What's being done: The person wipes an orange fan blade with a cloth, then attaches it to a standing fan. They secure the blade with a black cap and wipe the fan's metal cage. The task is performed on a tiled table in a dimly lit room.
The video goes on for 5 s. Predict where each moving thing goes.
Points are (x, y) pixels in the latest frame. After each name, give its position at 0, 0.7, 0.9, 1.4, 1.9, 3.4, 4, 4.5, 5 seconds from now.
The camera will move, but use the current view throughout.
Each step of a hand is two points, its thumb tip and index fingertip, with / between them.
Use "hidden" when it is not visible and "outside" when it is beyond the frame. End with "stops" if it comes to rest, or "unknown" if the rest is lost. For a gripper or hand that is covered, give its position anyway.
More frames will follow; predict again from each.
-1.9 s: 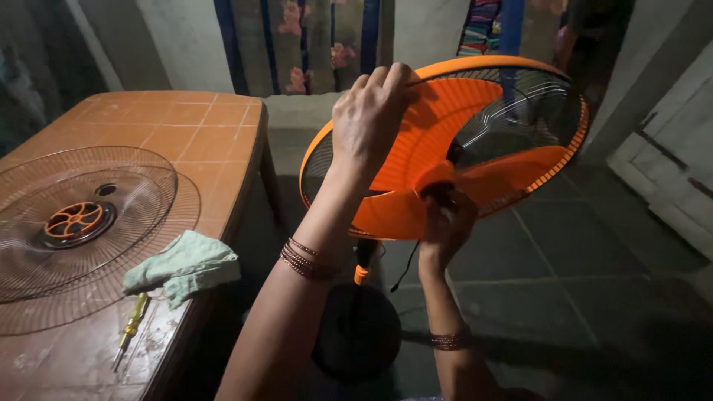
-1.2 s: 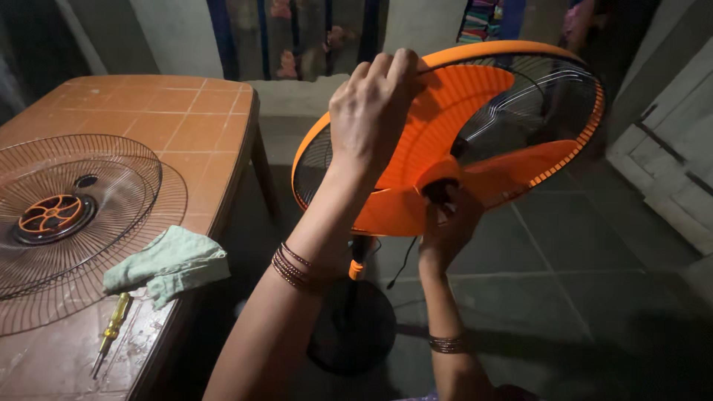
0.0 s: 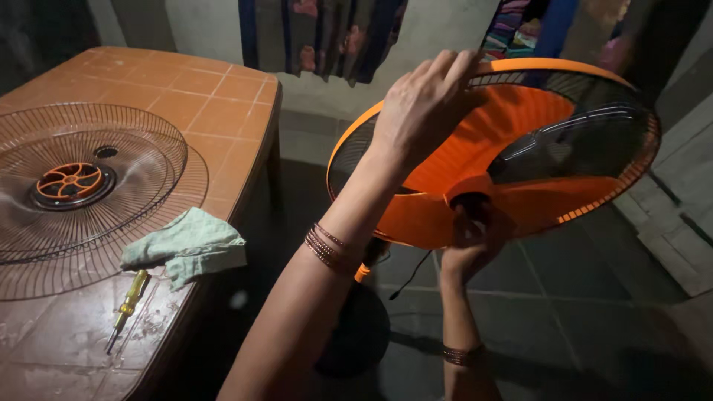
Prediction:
orange plastic rim ring: (491, 153) (443, 161) (411, 176) (416, 203) stops
left hand: (483, 99)/(471, 61) (423, 85)/(419, 67) (364, 85)/(381, 86) (333, 137)/(338, 129) (413, 203)/(398, 187) (442, 202)/(427, 198) (444, 202)/(438, 195) (444, 203)/(434, 198) (446, 202)/(431, 200)

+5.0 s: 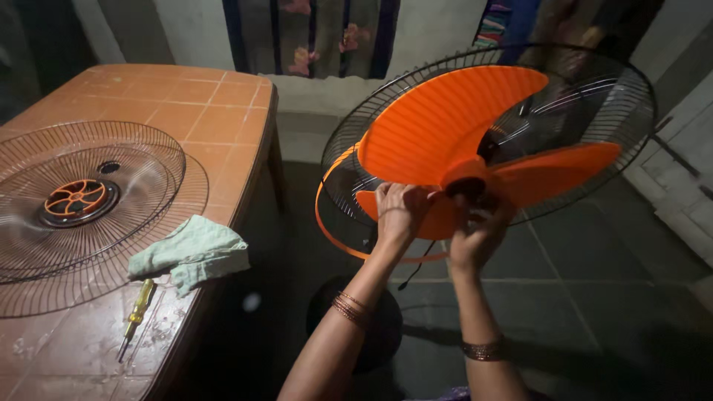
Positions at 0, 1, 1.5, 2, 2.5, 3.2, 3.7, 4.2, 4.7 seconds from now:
black blade cap: (466, 189) (463, 189) (461, 186) (452, 178) (454, 179) (457, 182) stops
orange three-wing fan blade: (465, 172) (463, 169) (460, 166) (455, 160) (457, 160) stops
standing fan with black rear cage: (488, 141) (486, 138) (485, 132) (476, 124) (478, 126) (479, 128) stops
left hand: (438, 193)/(424, 192) (430, 190)/(433, 189) (426, 186)/(430, 184) (424, 179)/(425, 185) (422, 182)/(425, 178) (424, 187)/(431, 176) stops
right hand: (457, 202)/(489, 192) (452, 203)/(480, 183) (451, 195)/(474, 185) (445, 195)/(458, 177) (437, 189)/(470, 180) (441, 192)/(473, 183) (457, 196)/(451, 180) (447, 201)/(448, 183) (447, 188)/(478, 184)

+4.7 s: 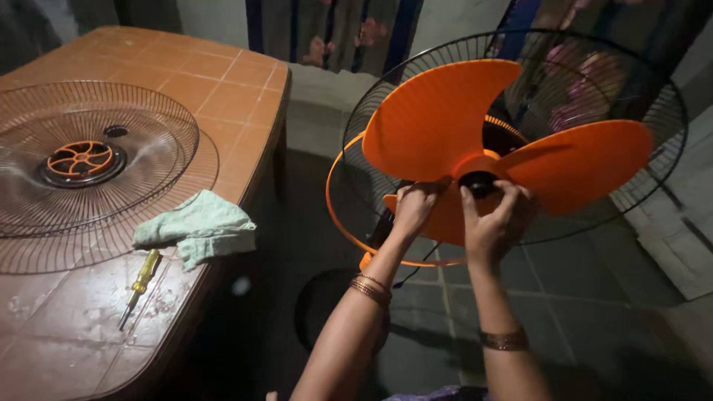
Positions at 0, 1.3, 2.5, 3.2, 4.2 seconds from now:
left hand: (438, 188)/(446, 179) (442, 188)/(441, 189) (445, 189)/(451, 182) (446, 196)/(452, 186) (444, 202)/(450, 186)
right hand: (463, 187)/(495, 187) (474, 203)/(491, 191) (480, 204)/(509, 205) (477, 204)/(511, 210) (472, 203)/(503, 211)

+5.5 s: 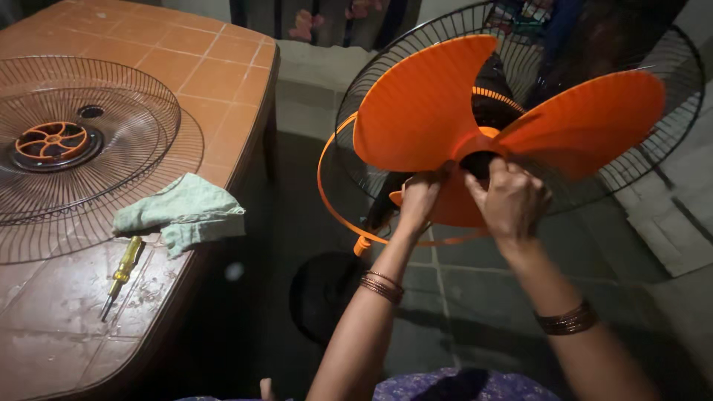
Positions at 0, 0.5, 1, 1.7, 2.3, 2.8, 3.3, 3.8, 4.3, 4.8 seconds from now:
black blade cap: (479, 165) (466, 163) (471, 162) (473, 164) (473, 158) (473, 164) (466, 158) (463, 159) (465, 158) (458, 157)
orange three-wing fan blade: (479, 146) (469, 145) (471, 143) (474, 144) (477, 140) (473, 144) (469, 140) (465, 141) stops
standing fan with black rear cage: (505, 108) (491, 105) (493, 101) (501, 105) (500, 101) (498, 106) (487, 102) stops
left hand: (441, 174)/(440, 177) (436, 168)/(433, 172) (441, 165)/(441, 172) (438, 168)/(435, 163) (442, 168)/(442, 173) (436, 170)/(437, 164) (438, 162)/(433, 189) (434, 161)/(431, 184) stops
right hand: (468, 179)/(499, 186) (460, 176)/(483, 168) (456, 170)/(488, 176) (457, 170)/(499, 160) (463, 168)/(484, 166) (456, 174)/(491, 189) (456, 171)/(484, 175) (454, 178)/(487, 162) (454, 167)/(481, 172) (457, 166)/(473, 165)

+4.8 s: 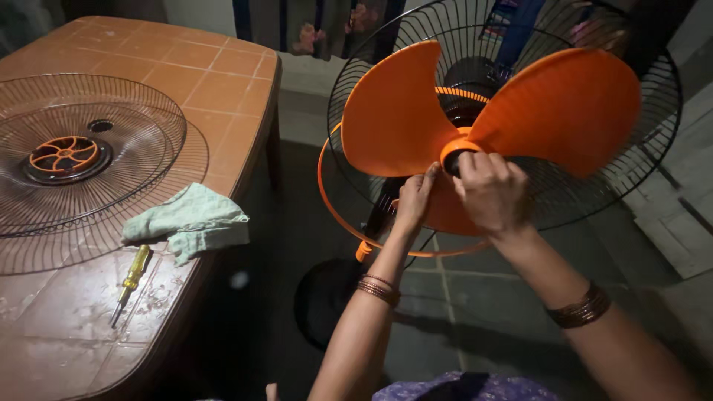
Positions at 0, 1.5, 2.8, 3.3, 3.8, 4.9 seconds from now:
black blade cap: (457, 163) (470, 171) stops
standing fan with black rear cage: (482, 109) (495, 113) stops
left hand: (433, 166)/(434, 190) (434, 186)/(437, 186) (430, 183)/(430, 183) (433, 193)/(438, 180) (437, 186)/(444, 175) (432, 190)/(437, 187)
right hand: (455, 172)/(471, 170) (467, 186)/(484, 176) (465, 189)/(485, 173) (461, 185)/(491, 183) (479, 171)/(484, 181) (468, 187)/(488, 183)

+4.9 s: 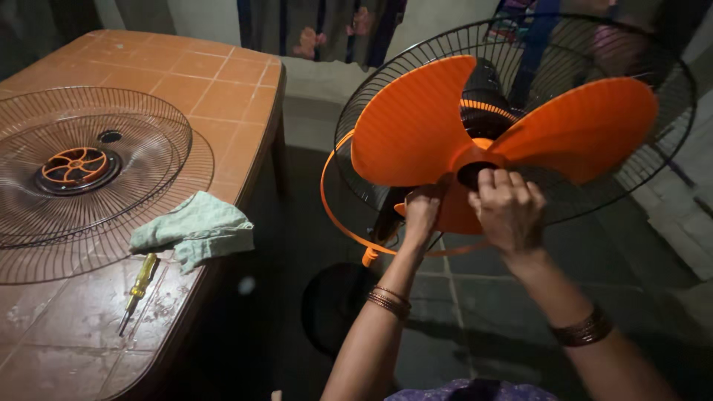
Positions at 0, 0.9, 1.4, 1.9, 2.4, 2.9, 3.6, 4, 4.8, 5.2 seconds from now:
black blade cap: (475, 175) (468, 171) (479, 180) (479, 180) (480, 180) (479, 182) (486, 183) (488, 187) (471, 179) (471, 179)
orange three-wing fan blade: (477, 156) (471, 154) (480, 159) (479, 159) (482, 160) (481, 163) (487, 163) (488, 170) (470, 162) (473, 163)
standing fan with black rear cage: (499, 118) (490, 116) (500, 124) (498, 123) (503, 127) (507, 130) (511, 132) (513, 139) (484, 128) (488, 129)
left hand: (438, 194)/(443, 190) (437, 189)/(436, 184) (437, 198)/(438, 190) (441, 192)/(442, 193) (447, 186)/(450, 187) (444, 191)/(453, 177) (451, 195)/(460, 178) (452, 195)/(452, 193) (429, 203)/(434, 196) (408, 206)/(412, 199)
right hand: (473, 191)/(494, 187) (480, 174)/(484, 176) (463, 180)/(494, 206) (467, 181)/(492, 200) (480, 195)/(502, 207) (493, 185)/(475, 186) (488, 181)/(479, 203) (483, 183)/(481, 209) (498, 205)/(505, 217) (481, 211)/(493, 223)

